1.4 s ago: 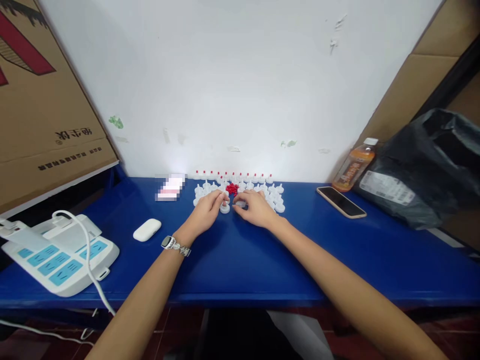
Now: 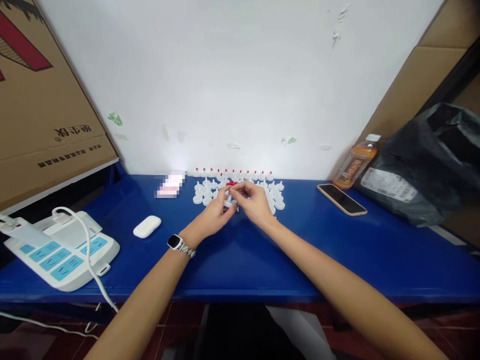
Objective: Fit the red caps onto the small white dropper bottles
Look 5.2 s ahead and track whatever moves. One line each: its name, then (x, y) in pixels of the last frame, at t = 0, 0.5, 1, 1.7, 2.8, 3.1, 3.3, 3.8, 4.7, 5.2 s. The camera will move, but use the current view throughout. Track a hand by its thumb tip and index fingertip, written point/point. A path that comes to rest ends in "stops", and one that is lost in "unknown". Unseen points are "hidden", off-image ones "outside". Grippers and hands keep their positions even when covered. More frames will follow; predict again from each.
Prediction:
white dropper nozzle: (228, 200) (226, 201) (226, 203) (218, 192) (217, 178) stops
small red cap: (230, 188) (228, 192) (225, 189) (221, 185) (217, 173) (217, 171) (216, 171) (219, 174) stops
left hand: (238, 204)/(235, 187) (236, 206)/(235, 187) (236, 206)/(235, 188) (232, 203)/(224, 183) (227, 208)/(225, 208) (227, 208)/(224, 208) (227, 208)/(224, 208) (227, 206)/(224, 204) (226, 200)/(229, 192) (233, 201)/(232, 201)
right hand: (231, 190)/(230, 192) (230, 192)/(234, 198) (228, 193)/(237, 197) (223, 186)/(228, 185) (216, 172)/(218, 172) (222, 173)/(221, 174) (221, 175)/(220, 175) (229, 178)/(230, 178) (237, 190)/(235, 192) (233, 189)/(235, 192)

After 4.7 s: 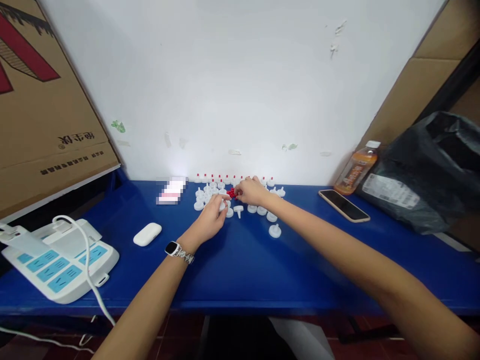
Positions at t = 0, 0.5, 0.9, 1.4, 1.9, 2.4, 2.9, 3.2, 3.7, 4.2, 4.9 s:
white dropper nozzle: (223, 206) (225, 206) (230, 206) (225, 207) (226, 212) (226, 209) (229, 212) (228, 212) (235, 215) stops
small red cap: hidden (234, 195) (235, 196) (249, 242) hidden hidden hidden hidden (243, 207) (243, 209) hidden
left hand: (228, 207)/(232, 199) (236, 208)/(234, 208) (242, 210)/(236, 203) (235, 210)/(232, 211) (234, 213)/(232, 215) (234, 210)/(230, 216) (237, 213)/(233, 218) (237, 214)/(233, 218) (241, 217)/(238, 222) (243, 222)/(242, 224) (244, 218)/(246, 217)
right hand: (239, 196)/(237, 198) (235, 195)/(237, 198) (237, 193)/(237, 196) (241, 197)/(241, 202) (233, 235)/(242, 233) (254, 215)/(257, 217) (254, 225)/(252, 223) (255, 225)/(253, 226) (245, 207)/(245, 209) (244, 210)/(244, 212) (239, 208)/(241, 215)

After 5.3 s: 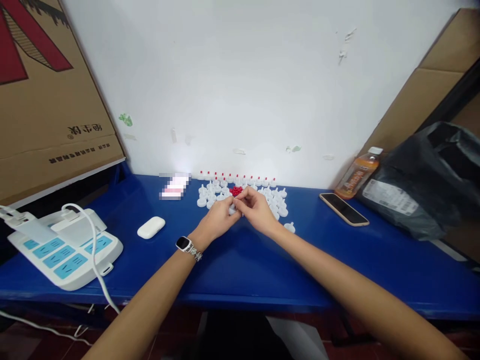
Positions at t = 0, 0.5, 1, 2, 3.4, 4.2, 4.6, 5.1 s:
white dropper nozzle: (233, 208) (232, 179) (230, 182) stops
white dropper nozzle: hidden (230, 210) (230, 212) (235, 215) (234, 205) (235, 209) (235, 205) (253, 184)
small red cap: hidden hidden hidden hidden (237, 195) (237, 197) (238, 198) (252, 176)
left hand: (241, 211)/(240, 210) (234, 212)/(230, 208) (234, 213)/(232, 212) (237, 211)/(235, 213) (242, 209)/(237, 211) (245, 212)/(244, 197) (242, 210)/(239, 194) (242, 214)/(241, 210)
right hand: (233, 202)/(239, 203) (237, 175)/(236, 176) (234, 179)/(232, 180) (247, 194)/(246, 199) (239, 194)/(238, 196) (237, 198)/(238, 204) (237, 200)/(240, 201) (254, 177)/(252, 177)

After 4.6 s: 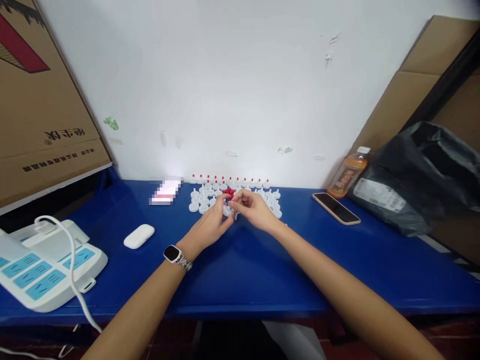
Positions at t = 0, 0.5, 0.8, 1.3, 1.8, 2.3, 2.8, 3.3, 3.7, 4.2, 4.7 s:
white dropper nozzle: (227, 209) (246, 187) (243, 187) hidden hidden hidden hidden hidden hidden hidden hidden
small red cap: (229, 202) (245, 179) (242, 181) hidden hidden hidden hidden hidden hidden hidden hidden
white dropper nozzle: hidden hidden hidden hidden (217, 204) (219, 205) (221, 206) (220, 206) (226, 209) stops
left hand: (235, 214)/(232, 197) (235, 219)/(234, 213) (236, 219)/(235, 219) (235, 219)/(234, 218) (225, 205)/(221, 194) (226, 207)/(222, 210) (227, 209)/(223, 211) (226, 209)/(220, 212) (232, 212)/(229, 214) (234, 216)/(232, 217) (234, 215)/(234, 200)
right hand: (229, 204)/(233, 205) (247, 179)/(245, 179) (245, 185)/(242, 186) (234, 181)/(235, 182) (230, 182)/(231, 184) (231, 198)/(231, 201) (230, 201)/(230, 202) (229, 196)/(232, 198) (230, 200)/(230, 203) (231, 202)/(233, 206) (232, 200)/(234, 210)

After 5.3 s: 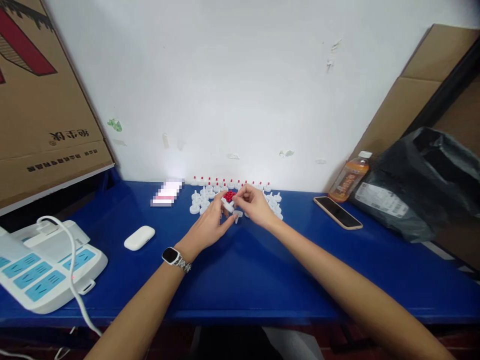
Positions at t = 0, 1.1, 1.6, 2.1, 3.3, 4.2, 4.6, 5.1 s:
white dropper nozzle: (238, 215) (237, 213) (230, 206) (220, 204) (222, 212) (228, 217) (226, 213) (222, 205)
left hand: (234, 215)/(229, 193) (223, 215)/(228, 214) (233, 213)/(232, 205) (222, 201)/(227, 205) (233, 214)/(230, 218) (236, 219)/(233, 212) (236, 215)/(231, 204) (229, 218)/(224, 206)
right hand: (233, 196)/(239, 198) (233, 210)/(237, 208) (234, 200)/(236, 209) (223, 213)/(223, 215) (232, 200)/(232, 199) (230, 208)/(230, 210) (230, 206)/(231, 209) (226, 197)/(231, 196)

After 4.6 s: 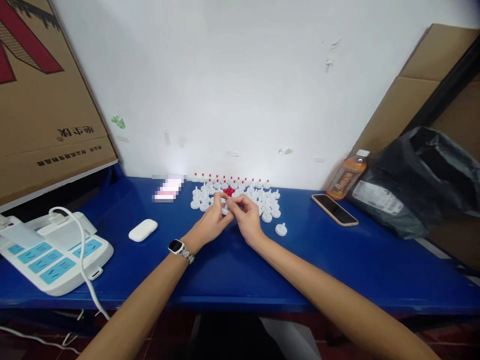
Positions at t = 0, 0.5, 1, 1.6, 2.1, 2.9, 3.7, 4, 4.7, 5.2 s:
white dropper nozzle: (225, 208) (222, 201) (206, 180) (202, 182) (201, 184) hidden hidden hidden hidden hidden
small red cap: (227, 199) (224, 192) (205, 173) (201, 176) (201, 179) hidden hidden hidden hidden hidden
small red cap: hidden hidden hidden hidden hidden (228, 192) (233, 195) (232, 198) (226, 202) (229, 199)
left hand: (235, 210)/(230, 200) (228, 213)/(224, 202) (213, 212)/(213, 206) (212, 209)/(213, 210) (216, 208)/(216, 209) (225, 205)/(223, 207) (230, 213)/(231, 205) (230, 214)/(232, 205) (232, 213)/(234, 201) (233, 210)/(230, 202)
right hand: (229, 201)/(230, 204) (225, 193)/(231, 192) (207, 175)/(205, 175) (205, 179)/(202, 179) (214, 176)/(213, 179) (228, 196)/(229, 196) (234, 194)/(235, 198) (232, 197)/(234, 200) (228, 203)/(228, 208) (228, 201)/(231, 202)

